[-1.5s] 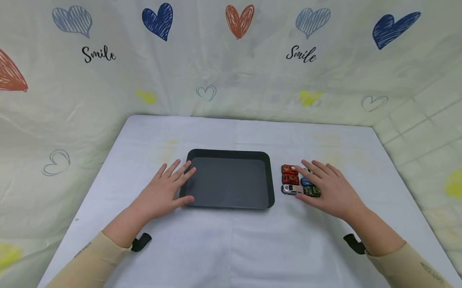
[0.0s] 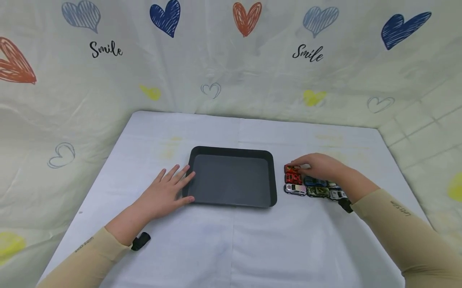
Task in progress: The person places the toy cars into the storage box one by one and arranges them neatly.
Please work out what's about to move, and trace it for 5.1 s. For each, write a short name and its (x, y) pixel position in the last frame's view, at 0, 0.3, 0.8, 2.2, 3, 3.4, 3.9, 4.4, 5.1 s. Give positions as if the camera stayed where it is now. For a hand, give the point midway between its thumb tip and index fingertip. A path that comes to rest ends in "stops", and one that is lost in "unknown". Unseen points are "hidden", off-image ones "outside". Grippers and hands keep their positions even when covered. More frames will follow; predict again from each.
orange-red toy car with white patch: (292, 169) (291, 168) (291, 168) (254, 150) (216, 159) (210, 163) stops
right hand: (300, 169) (297, 169) (296, 169) (259, 151) (219, 159) (213, 164) (211, 163) (211, 162) (245, 152)

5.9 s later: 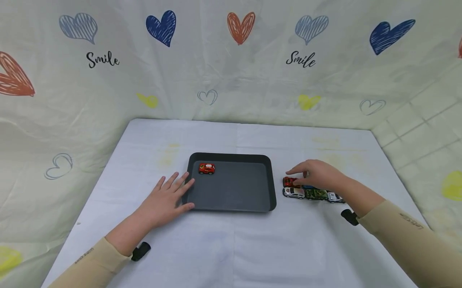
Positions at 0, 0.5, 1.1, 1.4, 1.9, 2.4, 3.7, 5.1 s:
dark red toy car: (291, 182) (291, 182) (291, 176) (288, 172) (263, 162) (238, 162) (229, 170) (229, 169)
right hand: (297, 180) (295, 185) (296, 179) (293, 174) (268, 164) (242, 162) (232, 167) (295, 185)

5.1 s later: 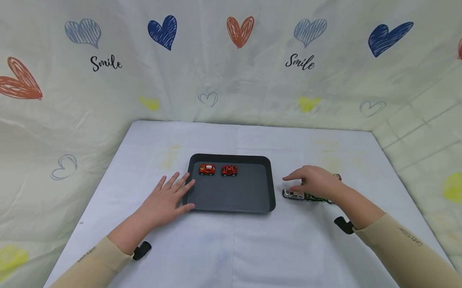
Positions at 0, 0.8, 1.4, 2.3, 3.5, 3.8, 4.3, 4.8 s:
white toy car: (292, 194) (290, 193) (290, 179) (255, 167) (254, 171) stops
right hand: (294, 187) (297, 197) (297, 182) (260, 169) (265, 165) (280, 166) (314, 176) (318, 178)

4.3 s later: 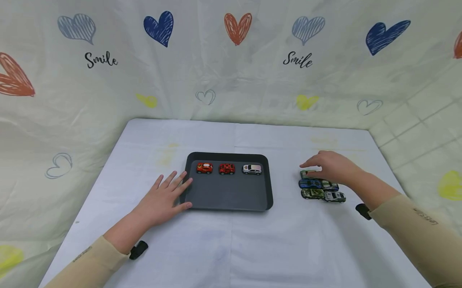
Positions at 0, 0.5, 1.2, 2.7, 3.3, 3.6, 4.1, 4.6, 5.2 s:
mint green toy car: (309, 174) (309, 174) (309, 171) (238, 160) (216, 167) (208, 176) (203, 182) stops
right hand: (311, 174) (315, 176) (313, 175) (242, 163) (219, 169) (212, 177) (206, 184) (205, 180) (218, 169)

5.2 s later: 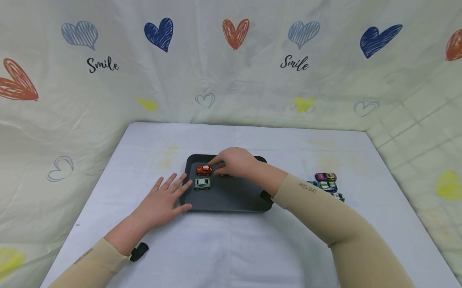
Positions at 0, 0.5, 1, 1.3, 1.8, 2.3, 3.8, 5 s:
blue toy car: (313, 183) (313, 183) (313, 183) (313, 183) (307, 184) (305, 183) (250, 167) (228, 183)
right hand: (218, 171) (252, 168) (295, 178) (309, 181) (314, 186) (313, 185) (257, 169) (233, 185)

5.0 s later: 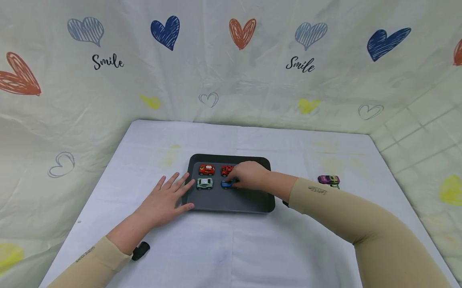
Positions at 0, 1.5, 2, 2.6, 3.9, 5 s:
green camouflage toy car: (312, 197) (312, 197) (312, 197) (316, 197) (300, 182) (258, 183)
right hand: (235, 186) (266, 175) (304, 189) (319, 198) (303, 185) (259, 187)

